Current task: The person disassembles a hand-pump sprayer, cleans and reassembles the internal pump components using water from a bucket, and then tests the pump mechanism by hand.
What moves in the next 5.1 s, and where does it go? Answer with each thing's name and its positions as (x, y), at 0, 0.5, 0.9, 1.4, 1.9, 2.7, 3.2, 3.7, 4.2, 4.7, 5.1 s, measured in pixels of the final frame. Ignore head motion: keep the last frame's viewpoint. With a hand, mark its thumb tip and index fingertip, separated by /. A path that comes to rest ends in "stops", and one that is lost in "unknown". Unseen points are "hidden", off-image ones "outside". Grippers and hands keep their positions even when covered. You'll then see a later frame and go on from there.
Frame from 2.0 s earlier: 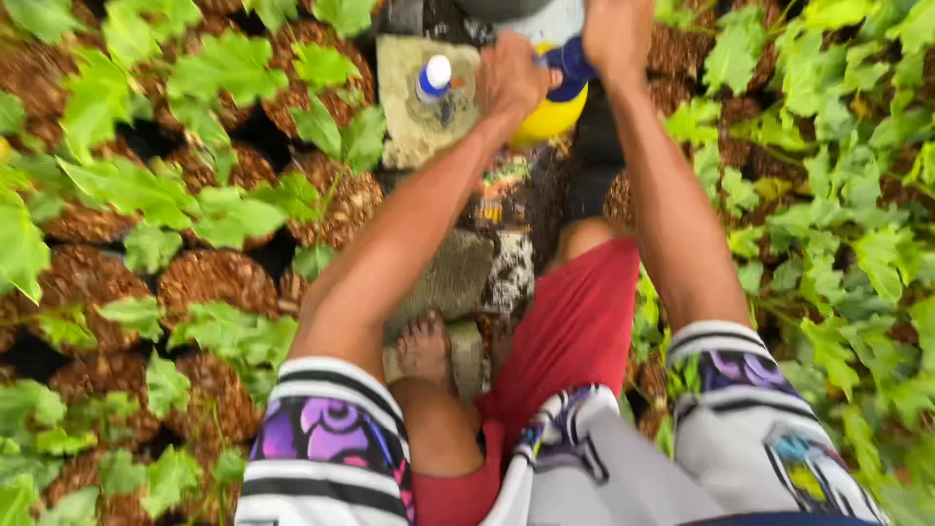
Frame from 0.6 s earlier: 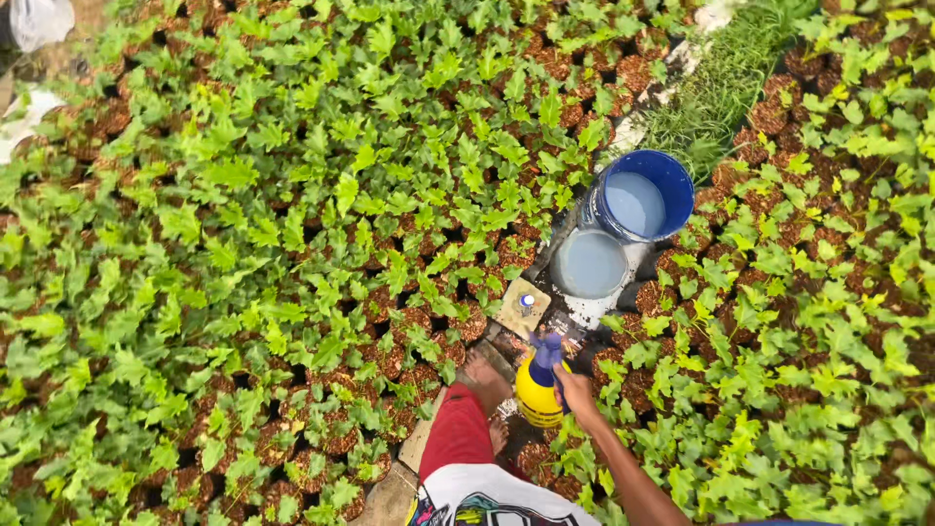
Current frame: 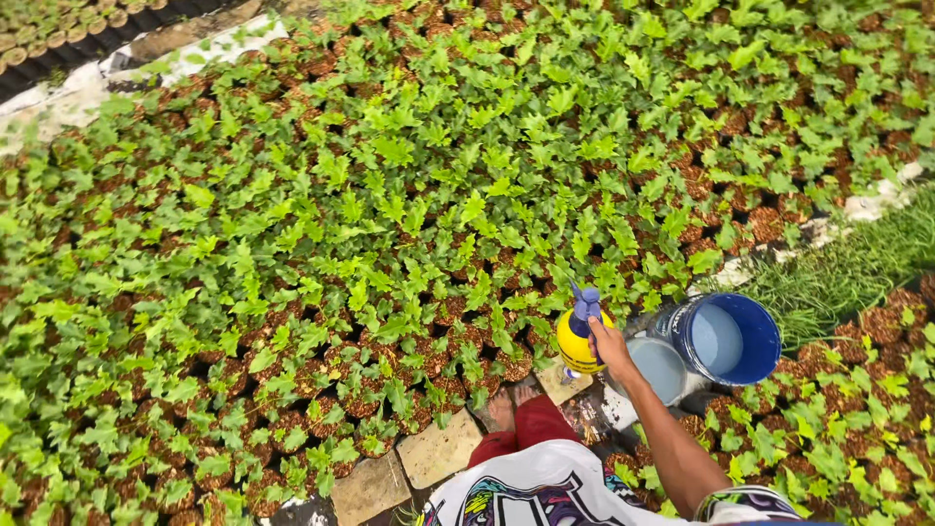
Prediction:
yellow sprayer bottle: (581, 342) (520, 297) (531, 313) (549, 329) (548, 335) (561, 337) (587, 352) (597, 354) (595, 359) (591, 355) (587, 357)
blue sprayer pump head with plunger and dip tube: (586, 311) (537, 264) (540, 278) (563, 298) (569, 308) (586, 320) (600, 340) (606, 351) (606, 355) (606, 349) (605, 343)
right hand: (589, 318)/(587, 347) (545, 269)/(542, 292) (547, 282)/(547, 309) (573, 305)/(572, 322) (583, 314)/(576, 340) (605, 336)/(592, 361) (625, 364)/(616, 390) (630, 376)/(626, 402) (631, 378)/(628, 405) (631, 372)/(627, 400) (628, 365)/(627, 393)

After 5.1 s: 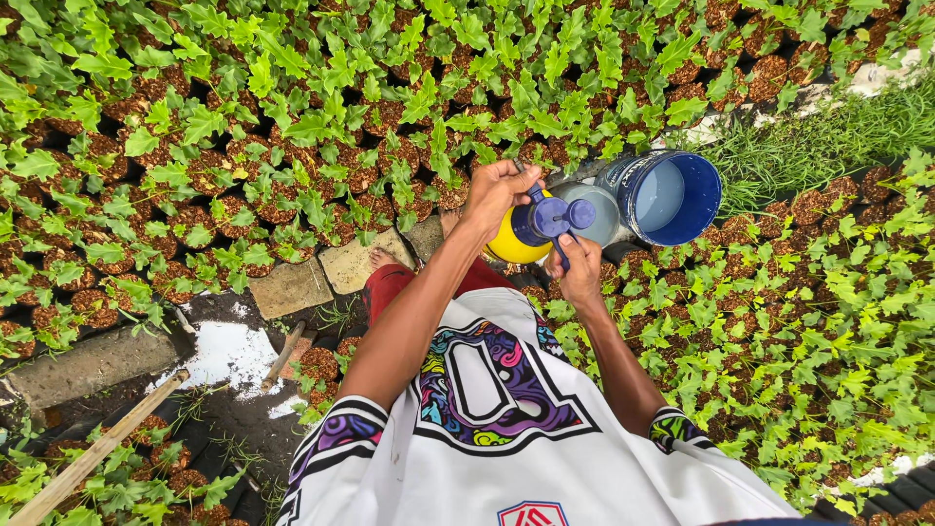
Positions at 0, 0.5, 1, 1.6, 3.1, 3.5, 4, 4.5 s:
yellow sprayer bottle: (519, 232) (503, 219) (509, 244) (500, 239) (433, 278) (443, 263) (405, 266) (387, 259)
blue sprayer pump head with plunger and dip tube: (544, 219) (540, 203) (539, 214) (538, 229) (509, 317) (478, 272) (430, 252) (399, 238)
left hand: (547, 171)/(541, 180) (607, 148)/(604, 160) (571, 165)/(550, 184) (581, 187)/(560, 211) (398, 233)/(425, 246) (437, 242)/(438, 249) (378, 240)/(385, 240) (361, 225)/(374, 224)
right hand: (564, 245)/(555, 274) (539, 233)/(546, 255) (528, 234)/(532, 258) (532, 253)/(536, 274) (487, 356)/(480, 379) (480, 304)/(451, 326) (429, 258)/(415, 281) (397, 255)/(391, 278)

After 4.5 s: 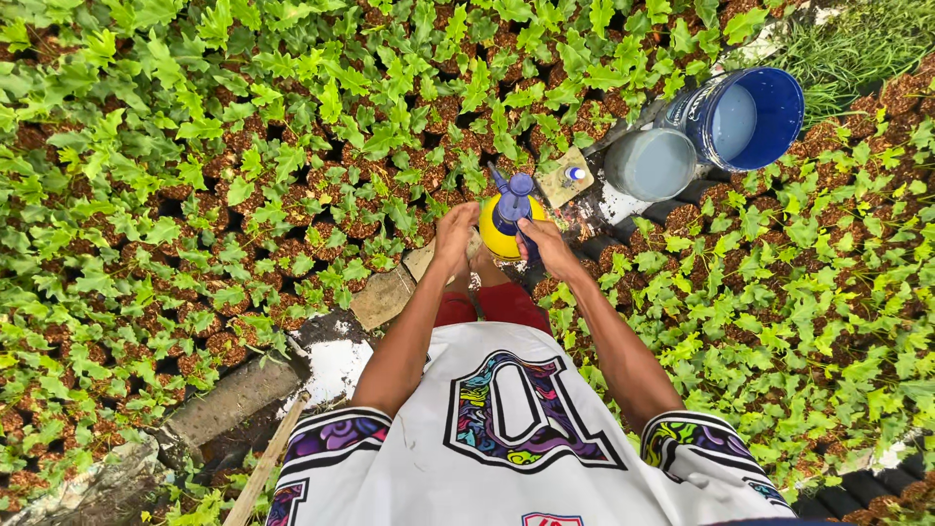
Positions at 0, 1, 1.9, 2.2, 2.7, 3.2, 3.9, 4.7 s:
yellow sprayer bottle: (505, 228) (517, 230) (489, 252) (476, 258) (512, 262) (540, 255) (548, 253) (556, 250)
blue sprayer pump head with plunger and dip tube: (513, 206) (522, 211) (506, 235) (488, 245) (518, 258) (545, 261) (555, 264) (562, 261)
left hand: (475, 202)/(483, 199) (512, 171)/(522, 170) (509, 197)/(519, 196) (491, 204)/(500, 204) (528, 223)/(533, 223) (561, 245)/(557, 244) (561, 255)/(558, 253) (552, 257)/(570, 258)
right hand: (516, 221)/(513, 245) (532, 234)/(519, 252) (502, 282)/(493, 264) (487, 293)/(479, 266) (507, 292)/(505, 276) (529, 281)/(534, 271) (544, 271)/(551, 276) (553, 263)/(571, 272)

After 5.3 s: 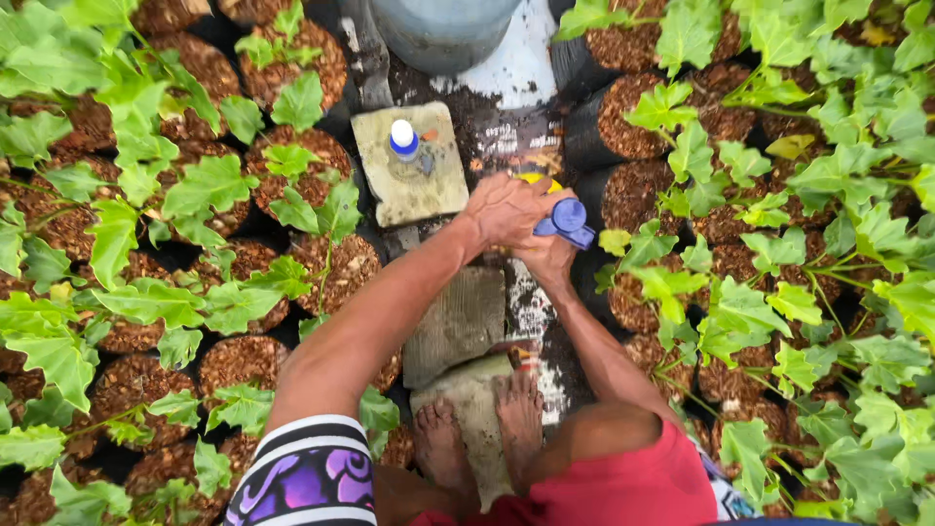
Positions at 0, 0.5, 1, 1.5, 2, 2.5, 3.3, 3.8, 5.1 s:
yellow sprayer bottle: (532, 209) (511, 196) (517, 212) (516, 218) (517, 218) (517, 215) (498, 231) (509, 226) (503, 217)
blue sprayer pump head with plunger and dip tube: (562, 221) (555, 187) (533, 207) (534, 209) (532, 209) (536, 205) (524, 252) (526, 230) (538, 208)
left hand: (561, 243)/(568, 199) (569, 202)/(541, 184) (507, 241)/(508, 203) (491, 232)/(488, 238) (503, 234)/(493, 235) (518, 237)/(504, 243) (481, 252)/(504, 206) (509, 257)/(507, 182) (422, 232)/(437, 212)
right hand: (509, 240)/(555, 195) (518, 205)/(563, 193) (500, 252)/(554, 204) (559, 244)/(579, 197) (546, 237)/(555, 200) (565, 221)/(548, 190) (517, 270)/(511, 263) (565, 241)/(566, 229) (572, 248)/(585, 204)

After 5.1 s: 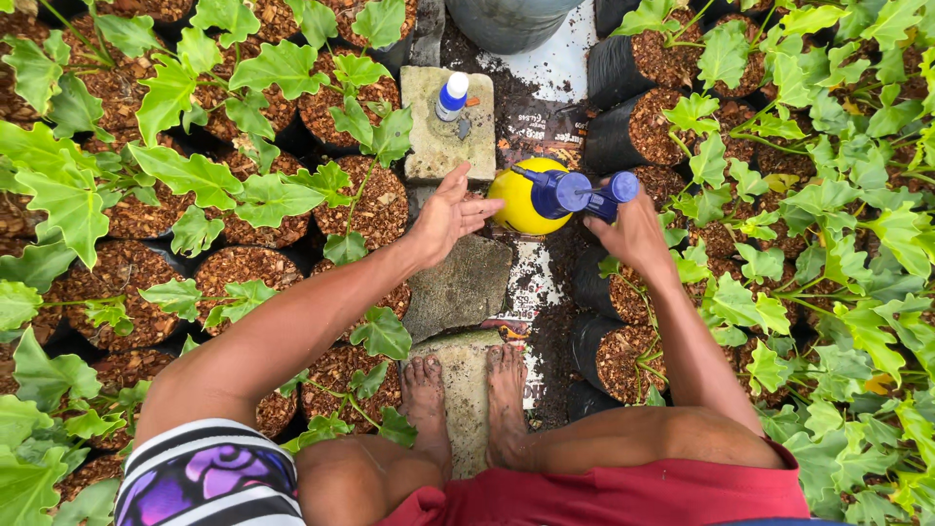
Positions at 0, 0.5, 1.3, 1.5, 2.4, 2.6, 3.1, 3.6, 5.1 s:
yellow sprayer bottle: (530, 197) (530, 193) (530, 193) (530, 193) (530, 193) (530, 193) (538, 195) (542, 194) (591, 200)
blue sprayer pump head with plunger and dip tube: (565, 194) (565, 193) (565, 193) (565, 193) (577, 188) (567, 179) (561, 195) (753, 110) (722, 68)
left hand: (461, 187)/(473, 176) (461, 181)/(488, 192) (490, 208)/(473, 226) (501, 217)/(489, 216) (532, 353)/(559, 350) (486, 315)/(505, 312) (515, 174)/(533, 116) (515, 184)/(525, 156) (665, 166)/(687, 132)
right hand: (589, 236)/(608, 200) (504, 240)/(502, 235) (676, 177)/(707, 205) (633, 225)/(612, 154) (498, 179)/(512, 215) (530, 247)/(547, 261) (546, 229)/(576, 177) (770, 147)/(768, 95) (771, 64)/(717, 56)

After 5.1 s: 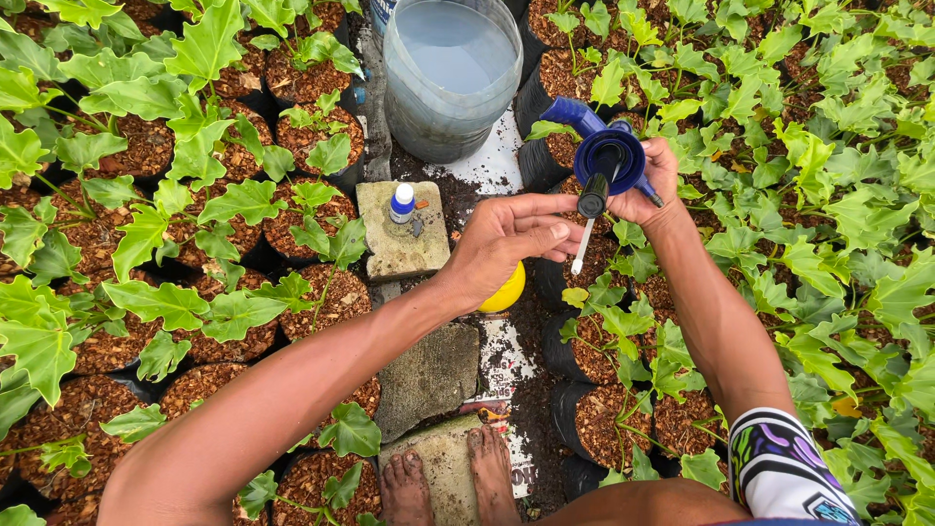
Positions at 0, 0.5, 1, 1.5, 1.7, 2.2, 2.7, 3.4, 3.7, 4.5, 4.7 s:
blue sprayer pump head with plunger and dip tube: (608, 159) (623, 151) (612, 155) (612, 153) (611, 156) (612, 155) (610, 160) (665, 73) (566, 18) (540, 2) (538, 6)
left hand: (568, 240)/(582, 211) (532, 240)/(545, 206) (570, 262)/(573, 235) (546, 245)/(557, 243) (530, 231)/(548, 245) (543, 258)/(534, 229) (557, 267)/(564, 246) (425, 215)/(420, 186) (408, 235)/(415, 215) (374, 247)/(382, 232) (376, 247)/(385, 233)
right hand: (645, 151)/(603, 151) (664, 147)/(624, 142) (651, 149)/(614, 148) (650, 150)/(617, 150) (649, 150)/(616, 150) (653, 150)/(615, 151) (649, 154)/(616, 154) (684, 74)/(658, 80) (554, 15)/(588, 10) (531, 6)/outside (535, 9)/outside

